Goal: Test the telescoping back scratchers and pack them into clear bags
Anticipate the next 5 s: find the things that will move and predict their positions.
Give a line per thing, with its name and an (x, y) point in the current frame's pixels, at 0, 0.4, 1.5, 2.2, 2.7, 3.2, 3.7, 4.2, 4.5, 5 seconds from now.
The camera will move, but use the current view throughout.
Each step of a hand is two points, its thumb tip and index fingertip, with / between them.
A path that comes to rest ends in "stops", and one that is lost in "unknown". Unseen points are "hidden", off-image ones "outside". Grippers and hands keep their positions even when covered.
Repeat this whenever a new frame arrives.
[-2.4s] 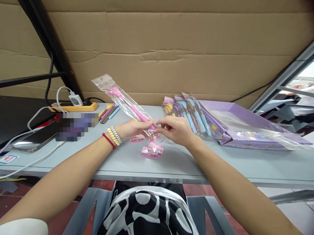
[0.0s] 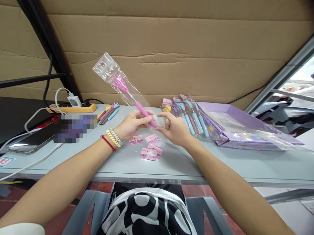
pink back scratcher in clear bag: (129, 93) (131, 99) (141, 101) (144, 102) (143, 105) (144, 103) (144, 107) (159, 110) (177, 114) (173, 113)
left hand: (153, 118)/(153, 115) (150, 113)/(147, 118) (157, 123)/(153, 125) (155, 137)/(156, 128) (154, 135)/(154, 128) (152, 137)/(159, 126) (158, 136)/(158, 130) (158, 134)/(158, 126) (157, 134)/(157, 127) (157, 134)/(157, 129)
right hand: (156, 128)/(157, 118) (154, 140)/(152, 121) (153, 132)/(156, 134) (153, 131)/(160, 129) (155, 137)/(158, 138) (151, 137)/(162, 138) (157, 136)/(166, 135) (175, 122)/(181, 126) (184, 116)/(189, 120) (172, 124)/(177, 124)

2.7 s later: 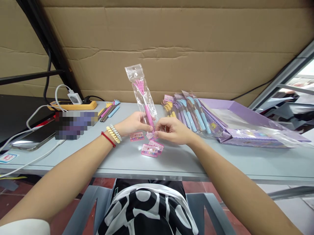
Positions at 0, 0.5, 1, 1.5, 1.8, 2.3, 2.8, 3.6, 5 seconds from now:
pink back scratcher in clear bag: (144, 101) (145, 100) (145, 104) (160, 106) (179, 110) (174, 110) (174, 110) (175, 110) (151, 102)
left hand: (155, 132)/(155, 124) (153, 134)/(160, 123) (159, 133)/(159, 127) (159, 131)/(159, 123) (158, 131)/(159, 124) (158, 131)/(158, 126) (157, 133)/(158, 128) (157, 134)/(156, 130) (159, 132)/(158, 114)
right hand: (156, 134)/(159, 135) (152, 133)/(163, 135) (158, 133)/(167, 132) (177, 119)/(183, 123) (185, 112)/(191, 116) (174, 121)/(178, 121) (173, 117)/(178, 119) (176, 118)/(180, 121) (145, 137)/(158, 132)

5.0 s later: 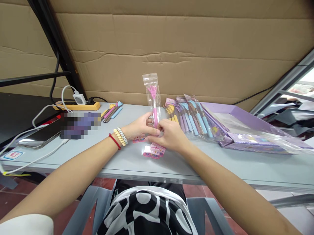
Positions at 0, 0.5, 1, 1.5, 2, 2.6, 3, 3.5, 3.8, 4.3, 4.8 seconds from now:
pink back scratcher in clear bag: (154, 104) (152, 102) (143, 114) (142, 118) (146, 117) (153, 129) (154, 132) (156, 131) stops
pink label card: (155, 137) (155, 137) (155, 137) (156, 138) (159, 132) (176, 113) (177, 113) (183, 109) (186, 109) (189, 110) (184, 112)
left hand: (161, 134)/(161, 117) (156, 128)/(156, 114) (137, 131)/(142, 123) (137, 131)/(140, 125) (137, 133)/(145, 125) (139, 148)/(149, 140) (140, 150)/(149, 142) (140, 152)/(148, 142) (138, 152)/(147, 142) (138, 151)/(150, 143) (139, 150)/(147, 142)
right hand: (147, 139)/(160, 134) (159, 127)/(167, 127) (155, 141)/(154, 136) (156, 142)/(158, 136) (158, 135)/(161, 133) (178, 116)/(180, 118) (180, 116)/(181, 117) (182, 112)/(186, 112) (184, 110)/(189, 110) (185, 110)/(192, 107) (185, 108)/(185, 109)

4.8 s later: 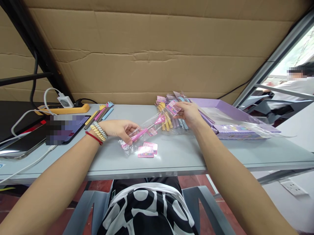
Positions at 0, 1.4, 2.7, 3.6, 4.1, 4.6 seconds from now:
pink back scratcher in clear bag: (150, 129) (148, 129) (149, 130) (146, 103) (150, 104) (169, 107)
pink label card: (173, 108) (171, 111) (170, 114) (149, 75) (152, 75) (174, 93)
left hand: (132, 149)/(140, 140) (132, 150)/(139, 140) (133, 150)/(142, 141) (147, 128)/(146, 116) (151, 129)/(149, 118) (148, 124)/(147, 118)
right hand: (174, 104)/(174, 106) (173, 110)/(175, 107) (170, 112)/(173, 107) (152, 136)/(147, 132) (148, 134)/(149, 136) (167, 117)/(168, 123)

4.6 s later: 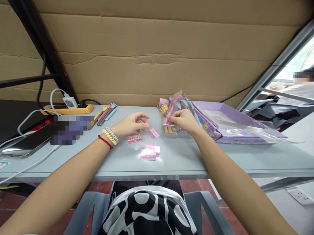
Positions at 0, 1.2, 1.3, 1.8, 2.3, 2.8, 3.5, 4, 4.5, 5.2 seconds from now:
pink label card: (177, 96) (166, 99) stops
blue-claw metal back scratcher: (107, 114) (107, 114) (107, 114) (107, 114) (107, 114) (107, 114) (107, 114) (111, 107) stops
left hand: (151, 126)/(149, 120) (151, 129)/(149, 126) (151, 129)/(149, 126) (150, 131)/(149, 128) (150, 131)/(148, 128) (149, 129)/(148, 127) (135, 125)/(132, 127) (124, 118)/(122, 117) unknown
right hand: (169, 120)/(170, 125) (172, 121)/(175, 123) (171, 124)/(175, 125) (166, 124)/(171, 120) (178, 123)/(174, 123) (177, 124)/(178, 125) (169, 120)/(171, 123) stops

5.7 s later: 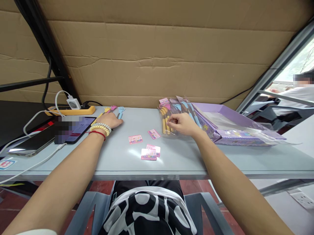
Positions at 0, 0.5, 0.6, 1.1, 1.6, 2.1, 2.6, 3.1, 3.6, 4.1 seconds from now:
blue-claw metal back scratcher: (119, 114) (120, 115) (121, 115) (121, 117) (124, 119) (126, 121) (136, 118) (150, 120) (152, 119) (152, 122)
left hand: (122, 121)/(115, 122) (123, 120)/(116, 126) (124, 121)/(116, 127) (126, 125)/(119, 131) (127, 125)/(120, 128) (127, 125)/(121, 128) (134, 124)/(128, 126) (143, 124)/(139, 128) (144, 122)/(142, 128) (144, 127)/(143, 127)
right hand: (169, 124)/(170, 126) (168, 124)/(169, 126) (168, 124)/(169, 126) (168, 124)/(169, 127) (168, 125)/(169, 127) (168, 124)/(169, 126) (168, 124)/(166, 123) (165, 129)/(157, 116) (164, 129)/(157, 117) (166, 126)/(161, 121)

